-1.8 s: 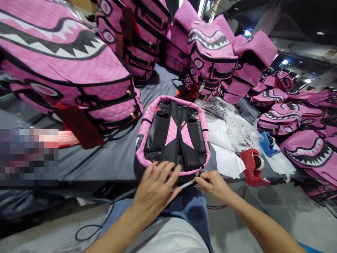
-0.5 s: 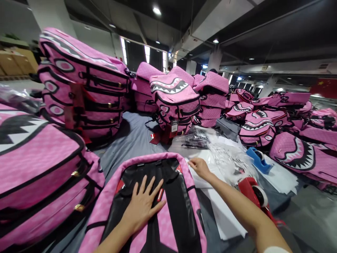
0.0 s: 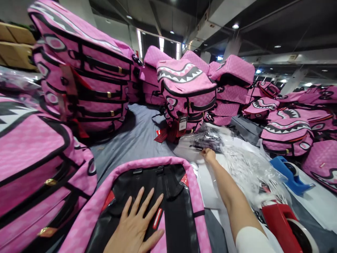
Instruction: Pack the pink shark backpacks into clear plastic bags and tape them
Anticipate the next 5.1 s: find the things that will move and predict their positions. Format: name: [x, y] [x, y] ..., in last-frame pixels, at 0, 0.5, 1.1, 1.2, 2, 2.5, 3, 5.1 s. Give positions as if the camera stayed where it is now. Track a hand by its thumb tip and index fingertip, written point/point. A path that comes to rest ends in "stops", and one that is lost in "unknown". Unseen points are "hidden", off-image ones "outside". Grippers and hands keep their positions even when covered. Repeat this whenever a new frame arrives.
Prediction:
clear plastic bag: [203, 144] [201, 147] [154, 230] [163, 239] outside [170, 226] [177, 161] hidden
left hand: [161, 230]/[164, 199] [163, 224]/[164, 196] [151, 236]/[156, 236] outside outside/[114, 248] [90, 245]/[108, 220] [115, 138]/[128, 145] unknown
right hand: [202, 153]/[202, 154] [205, 145]/[205, 149] outside outside [142, 250]/[155, 240] [246, 225]/[242, 224] [246, 157]/[247, 162] unknown

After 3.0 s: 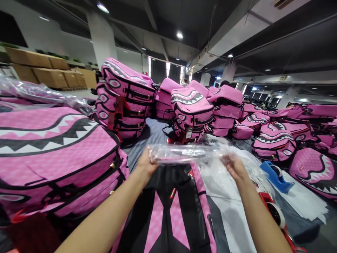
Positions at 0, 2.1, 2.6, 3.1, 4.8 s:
clear plastic bag: [187, 153] hidden hidden [156, 212] hidden

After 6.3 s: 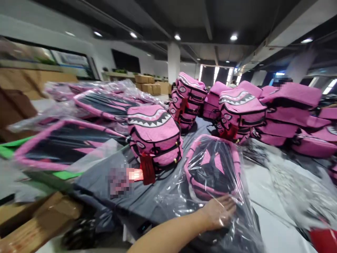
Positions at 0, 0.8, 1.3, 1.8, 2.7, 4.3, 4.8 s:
clear plastic bag: [212, 183] [203, 185] [209, 183] [207, 184] [207, 180] [207, 176] [204, 173]

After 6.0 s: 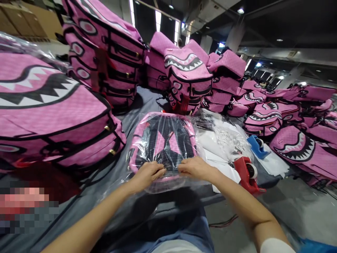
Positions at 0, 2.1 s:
left hand: [167, 169]/[158, 178] [139, 170]/[137, 174]

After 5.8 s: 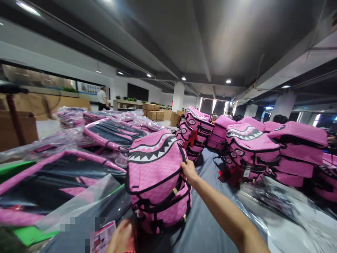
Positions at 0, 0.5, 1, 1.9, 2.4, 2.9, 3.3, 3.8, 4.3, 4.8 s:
pink shark backpack: [155, 163] [220, 207] outside [225, 240] [229, 239] [233, 237] stops
right hand: [181, 156]/[181, 164] outside outside outside outside outside outside outside outside outside

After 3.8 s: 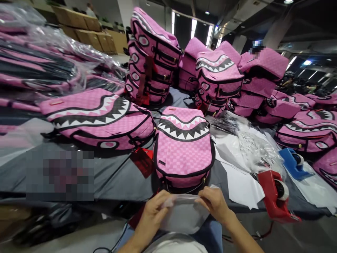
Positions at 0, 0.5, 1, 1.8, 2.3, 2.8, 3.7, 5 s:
white tissue paper sheet: [183, 213] [168, 205] [184, 202] [192, 192] [186, 197] [177, 201] [176, 188] [178, 202]
left hand: [173, 200]/[178, 199] [160, 187]/[160, 184] [179, 196]/[180, 196] [176, 197]/[182, 196] [174, 196]/[178, 195] [171, 193]/[174, 193] [165, 165]/[166, 173] [164, 202]/[170, 193]
right hand: [195, 199]/[196, 198] [191, 194]/[182, 192] [199, 199]/[201, 193] [204, 189]/[202, 182] [201, 188]/[197, 189] [203, 191]/[204, 184] [209, 165]/[206, 168] [194, 188]/[192, 187]

